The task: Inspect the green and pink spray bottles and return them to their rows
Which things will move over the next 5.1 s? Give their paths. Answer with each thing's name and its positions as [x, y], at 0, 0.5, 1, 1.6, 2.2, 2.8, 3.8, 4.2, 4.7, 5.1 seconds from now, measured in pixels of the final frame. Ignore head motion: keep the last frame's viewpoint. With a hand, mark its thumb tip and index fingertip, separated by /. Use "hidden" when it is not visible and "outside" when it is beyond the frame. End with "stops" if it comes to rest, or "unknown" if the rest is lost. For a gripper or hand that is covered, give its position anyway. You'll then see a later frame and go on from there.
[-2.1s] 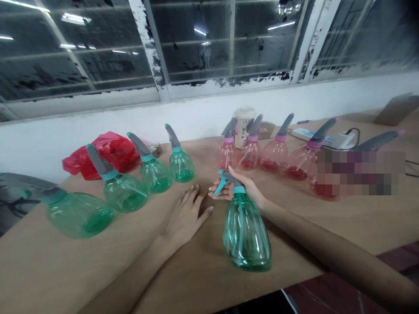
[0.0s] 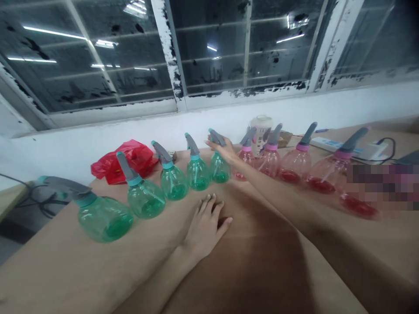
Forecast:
pink spray bottle: [245, 157] [245, 157] [245, 157] [245, 157] [245, 157] [248, 155] [251, 194] [256, 229] [249, 249] [254, 264]
left hand: [230, 219]/[223, 205] [230, 218]/[223, 205] [229, 217]/[222, 203] [228, 217]/[222, 202] [237, 189]/[233, 180] [251, 145]/[242, 143] [260, 169]/[256, 161] [244, 177]/[250, 173] [236, 188]/[248, 196] [242, 189]/[256, 201]
right hand: [207, 141]/[205, 134] [227, 175]/[230, 151] unknown

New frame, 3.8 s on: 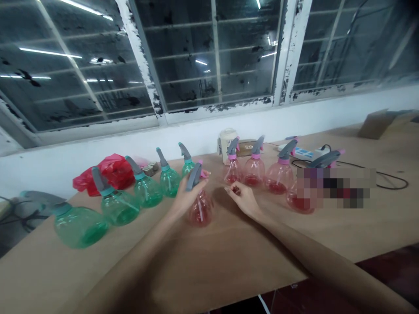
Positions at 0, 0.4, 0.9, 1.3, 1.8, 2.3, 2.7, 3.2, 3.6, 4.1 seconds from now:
pink spray bottle: [199, 201] [198, 229] [200, 248] [198, 259] [200, 253] [200, 262] [202, 257] [200, 269] [202, 257] [199, 257]
left hand: [208, 180]/[208, 173] [195, 187]/[202, 183] [197, 196]/[206, 202] [199, 196]/[209, 207] [200, 199]/[213, 205] [202, 199]/[212, 212] [201, 199]/[213, 207] [205, 203]/[210, 215] [201, 199]/[214, 208] [202, 200]/[212, 210]

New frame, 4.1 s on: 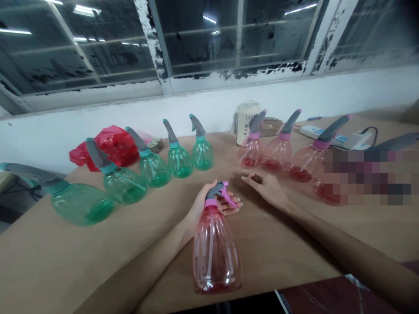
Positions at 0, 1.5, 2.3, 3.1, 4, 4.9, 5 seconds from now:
pink spray bottle: [215, 243] [216, 240] [219, 184] [227, 160] [227, 144] stops
left hand: [217, 183]/[230, 195] [215, 181]/[226, 191] [234, 168]/[225, 152] [234, 169]/[217, 157] [236, 153]/[223, 156] [268, 156]/[256, 157] unknown
right hand: [245, 178]/[249, 185] [245, 178]/[249, 185] [248, 174]/[252, 181] [251, 169]/[253, 175] [248, 172]/[251, 178] [281, 146]/[281, 153] [280, 147]/[282, 152]

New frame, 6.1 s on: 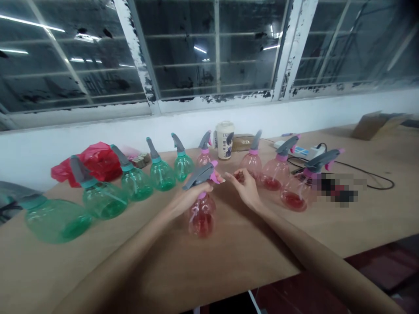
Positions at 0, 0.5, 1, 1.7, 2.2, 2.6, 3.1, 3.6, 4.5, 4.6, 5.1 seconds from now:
pink spray bottle: [202, 207] [183, 243] [182, 259] [184, 251] [175, 264] [182, 261] [184, 259] [187, 259] [180, 265] [182, 262] [187, 260]
left hand: [210, 187]/[211, 185] [187, 199]/[194, 197] [190, 197]/[194, 207] [186, 193]/[199, 201] [190, 196]/[193, 213] [187, 194]/[205, 209] [188, 193]/[203, 209] [186, 192]/[204, 207] [190, 194]/[203, 213] [190, 193]/[205, 211] [192, 195]/[206, 208]
right hand: [229, 175]/[234, 177] [224, 181]/[230, 184] [221, 186]/[228, 189] [222, 187]/[229, 190] stops

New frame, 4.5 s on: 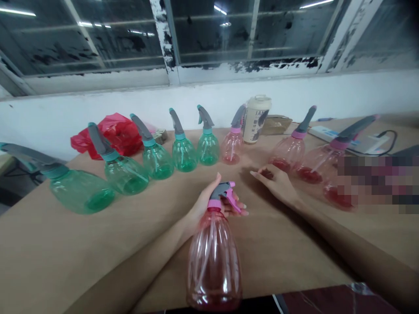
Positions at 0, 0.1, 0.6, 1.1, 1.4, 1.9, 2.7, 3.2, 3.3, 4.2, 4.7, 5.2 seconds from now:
pink spray bottle: [214, 253] [216, 249] [221, 248] [218, 246] [208, 210] [210, 218] [266, 151] [265, 143] stops
pink spray bottle: [289, 148] [289, 148] [289, 148] [289, 148] [289, 148] [289, 148] [289, 148] [289, 148] [291, 144] [283, 143] [284, 144] [282, 166]
left hand: [220, 176]/[236, 199] [219, 175]/[238, 197] [220, 178]/[238, 193] [220, 176]/[233, 193] [195, 155]/[209, 163] [227, 190]/[221, 162] [227, 198]/[224, 184] [230, 200]/[226, 187] [230, 201]/[226, 187] [266, 188]/[261, 173] [267, 177]/[262, 161] [264, 187]/[257, 168]
right hand: [254, 173]/[259, 177] [254, 173]/[259, 177] [254, 173]/[259, 179] [253, 173]/[258, 178] [237, 195]/[237, 194] [198, 233]/[214, 198] [255, 161]/[271, 145] [261, 153]/[277, 140] [274, 149]/[287, 140] [281, 137]/[288, 136] [282, 136]/[292, 136] [279, 160]/[291, 159]

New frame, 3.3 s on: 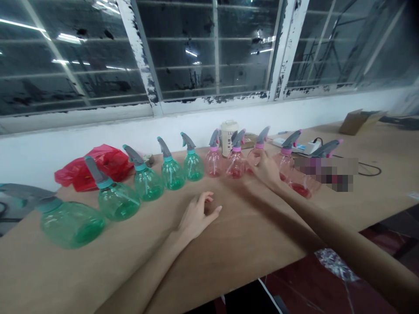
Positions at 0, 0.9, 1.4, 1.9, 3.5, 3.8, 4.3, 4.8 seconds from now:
pink spray bottle: [257, 155] [253, 155] [254, 156] [254, 173] [219, 189] [211, 188] stops
left hand: [218, 208]/[213, 198] [245, 193]/[241, 182] [246, 184]/[240, 172] [243, 191]/[236, 177] [228, 175]/[224, 181] [219, 170]/[214, 173] [215, 166]/[210, 163] [214, 168]/[211, 165]
right hand: [246, 161]/[254, 153] [250, 151]/[256, 149] [251, 150]/[258, 149] [250, 169]/[259, 166] [321, 184]/[354, 168] [286, 172]/[298, 164] [277, 156]/[287, 152] [281, 166]/[294, 153]

